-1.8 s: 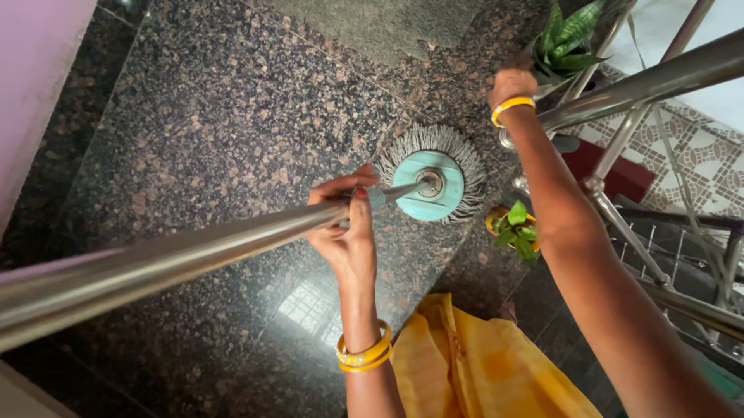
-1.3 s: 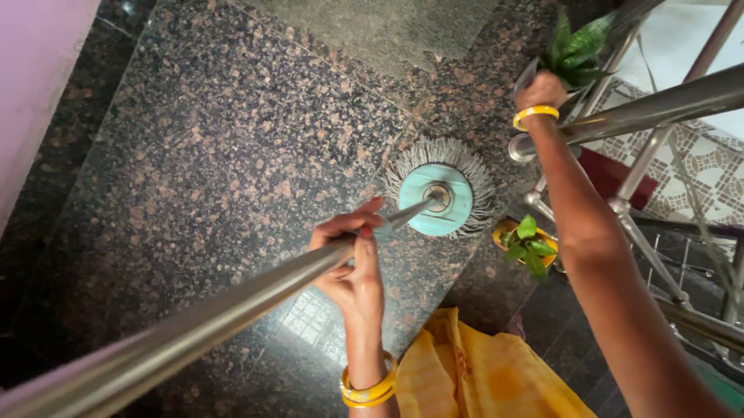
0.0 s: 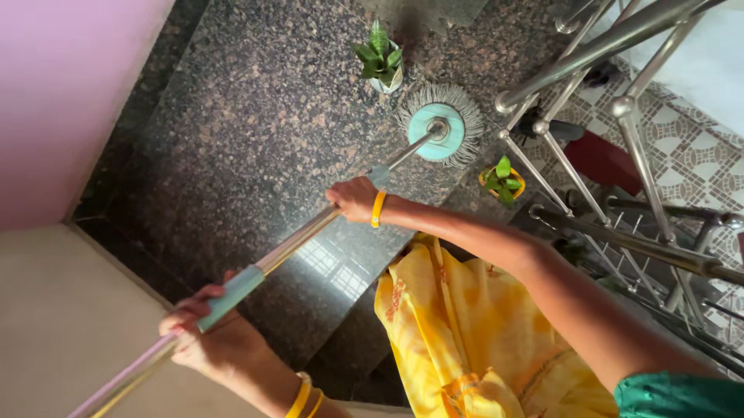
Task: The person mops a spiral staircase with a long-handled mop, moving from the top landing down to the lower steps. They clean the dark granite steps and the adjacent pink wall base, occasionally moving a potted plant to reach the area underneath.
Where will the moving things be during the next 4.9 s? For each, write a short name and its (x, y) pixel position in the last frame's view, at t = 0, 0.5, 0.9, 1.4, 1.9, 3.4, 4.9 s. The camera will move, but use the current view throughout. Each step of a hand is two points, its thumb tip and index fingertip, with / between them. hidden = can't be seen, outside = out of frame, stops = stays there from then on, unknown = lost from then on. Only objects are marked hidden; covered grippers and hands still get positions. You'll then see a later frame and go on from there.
long-handled turquoise spin mop: (314, 226) (379, 148) (416, 143) (351, 191) (297, 250) (290, 181) (297, 182)
snake plant in white ribbed pot: (382, 64) (382, 64) (382, 64) (382, 64) (382, 64) (388, 60) (520, 37)
left hand: (171, 333)/(185, 314) (302, 194)/(301, 194) (345, 183)/(347, 182) (247, 239)/(257, 244) (146, 338)/(148, 324) (311, 163)/(302, 163) (335, 163)/(311, 146)
right hand: (336, 206)/(339, 202) (404, 124)/(404, 120) (441, 119)/(441, 116) (374, 163)/(376, 164) (311, 217)/(321, 218) (382, 83)/(385, 82) (341, 192)/(329, 161)

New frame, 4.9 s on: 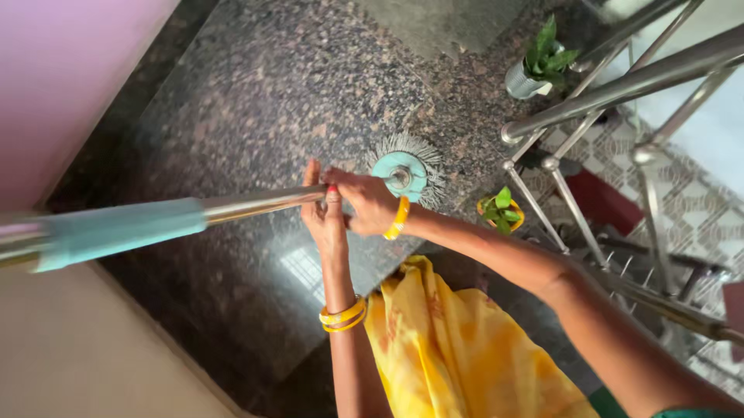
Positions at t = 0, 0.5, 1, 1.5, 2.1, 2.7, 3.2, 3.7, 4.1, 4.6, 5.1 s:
long-handled turquoise spin mop: (291, 197) (326, 322) (354, 350) (317, 411) (287, 244) (305, 191) (369, 248) (403, 263) (407, 255) (352, 225) (262, 290)
left hand: (335, 181)/(310, 160) outside outside outside (322, 415)/(320, 409) (354, 304)/(350, 305) (442, 364)/(435, 350) (507, 400)/(474, 370) (483, 327)/(484, 322) (449, 312)/(447, 315) (368, 365)/(370, 365)
right hand: (338, 213)/(328, 179) (347, 258)/(348, 255) (370, 266)/(365, 267) (323, 395)/(318, 384) (312, 243)/(313, 241) (335, 185)/(315, 169) (410, 295)/(400, 283) (435, 276)/(419, 282) (452, 297)/(451, 295) (394, 248)/(399, 251) (319, 306)/(328, 303)

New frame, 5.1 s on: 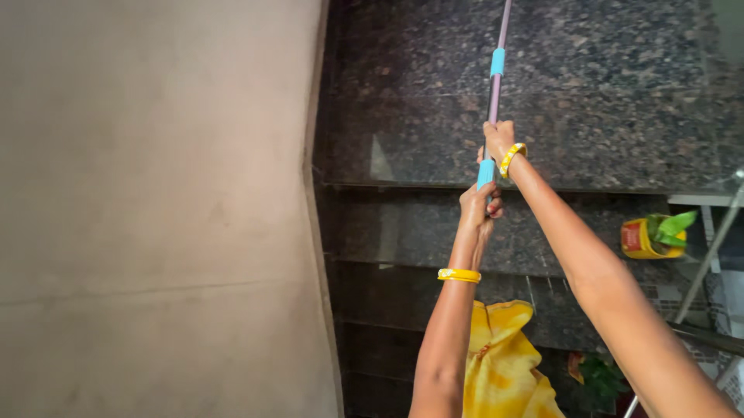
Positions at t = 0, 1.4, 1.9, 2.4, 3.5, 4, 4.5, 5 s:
long-handled turquoise spin mop: (502, 33) (386, 120) (472, 101) (621, 107) (409, 139) (384, 219) (406, 192) (530, 177)
left hand: (493, 183)/(492, 185) (436, 291)/(405, 263) (509, 274)/(477, 231) (584, 264)/(578, 263) (468, 287)/(466, 286) (402, 332)/(373, 323) (428, 303)/(406, 267) (501, 291)/(494, 249)
right hand: (485, 120)/(487, 128) (396, 200)/(399, 206) (466, 188)/(473, 188) (559, 193)/(564, 202) (421, 189)/(428, 198) (389, 284)/(394, 299) (399, 221)/(404, 225) (504, 204)/(506, 211)

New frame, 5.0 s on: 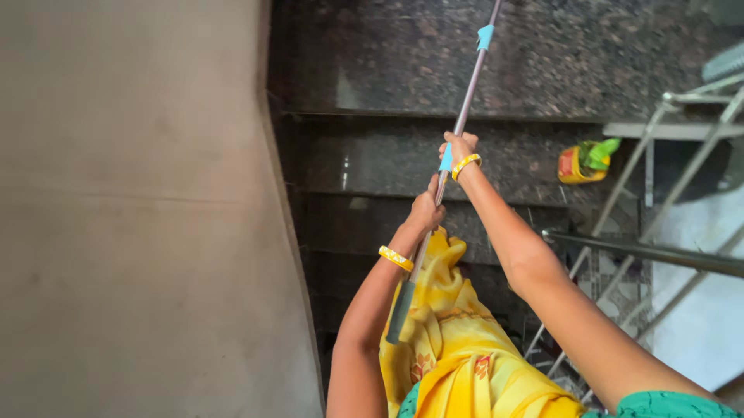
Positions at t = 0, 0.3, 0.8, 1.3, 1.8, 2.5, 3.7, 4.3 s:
long-handled turquoise spin mop: (467, 102) (511, 127) (506, 142) (410, 128) (328, 157) (341, 212) (500, 209) (392, 233)
left hand: (437, 209)/(434, 172) (475, 208)/(471, 211) (472, 201)/(477, 191) (395, 196)/(398, 183) (336, 225)/(340, 215) (355, 259)/(336, 238) (499, 235)/(484, 244) (383, 257)/(386, 238)
right hand: (444, 129)/(447, 136) (480, 154)/(479, 163) (506, 137)/(501, 150) (409, 123)/(410, 136) (327, 159)/(334, 170) (326, 194)/(333, 192) (502, 182)/(508, 186) (394, 205)/(397, 214)

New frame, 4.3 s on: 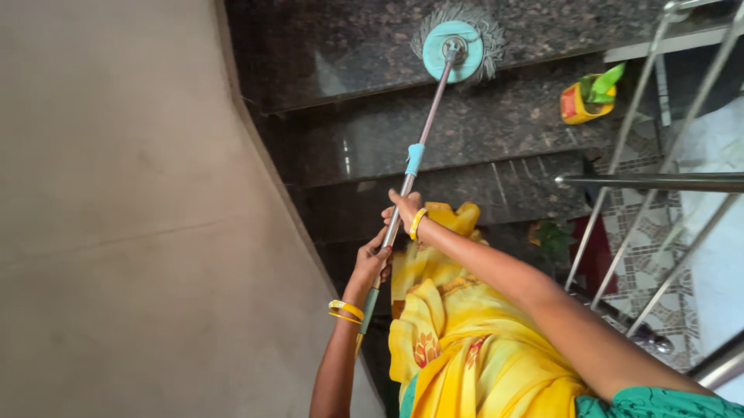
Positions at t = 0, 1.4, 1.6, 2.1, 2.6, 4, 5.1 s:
long-handled turquoise spin mop: (395, 221) (486, 205) (475, 225) (423, 243) (420, 248) (371, 185) (410, 258)
left hand: (390, 247)/(390, 227) (480, 229)/(479, 210) (473, 251)/(469, 232) (429, 262)/(413, 252) (436, 281)/(435, 276) (383, 267)/(366, 236) (388, 323)/(381, 311)
right hand: (391, 191)/(396, 199) (490, 165)/(493, 169) (474, 184)/(478, 187) (414, 229)/(418, 235) (413, 226)/(414, 237) (366, 170)/(368, 176) (400, 249)/(399, 248)

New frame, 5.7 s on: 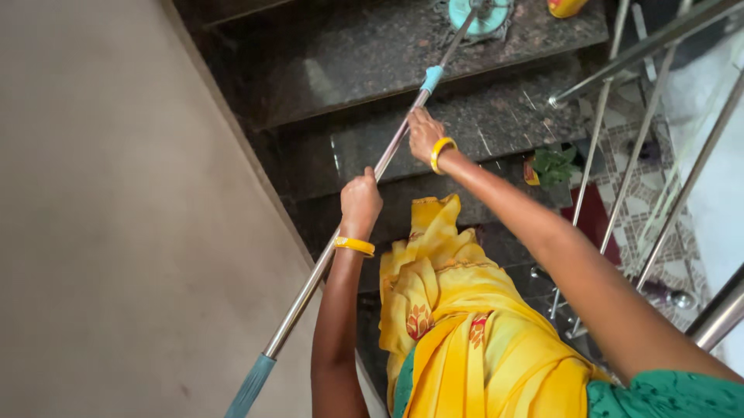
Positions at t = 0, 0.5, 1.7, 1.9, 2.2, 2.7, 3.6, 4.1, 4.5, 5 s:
long-handled turquoise spin mop: (398, 139) (334, 141) (449, 37) (451, 62) (436, 77) (414, 93) (381, 100) (311, 126) (361, 105) (495, 59)
plant in yellow container with red label: (566, 7) hidden outside outside outside (405, 9) (380, 17) stops
left hand: (367, 184)/(368, 176) (290, 172)/(288, 151) (465, 12)/(461, 35) (465, 35)/(461, 58) (449, 54)/(449, 72) (425, 72)/(429, 85) (314, 127)/(314, 106) (210, 189)/(216, 175) (292, 150)/(303, 150) (453, 87)/(459, 83)
right hand: (415, 134)/(411, 115) (357, 134)/(355, 128) (561, 18)/outside (560, 9)/outside (539, 7)/(553, 2) (416, 18)/(415, 15) (384, 102)/(383, 78) (328, 117)/(328, 111) (379, 90)/(375, 87) (507, 54)/(504, 52)

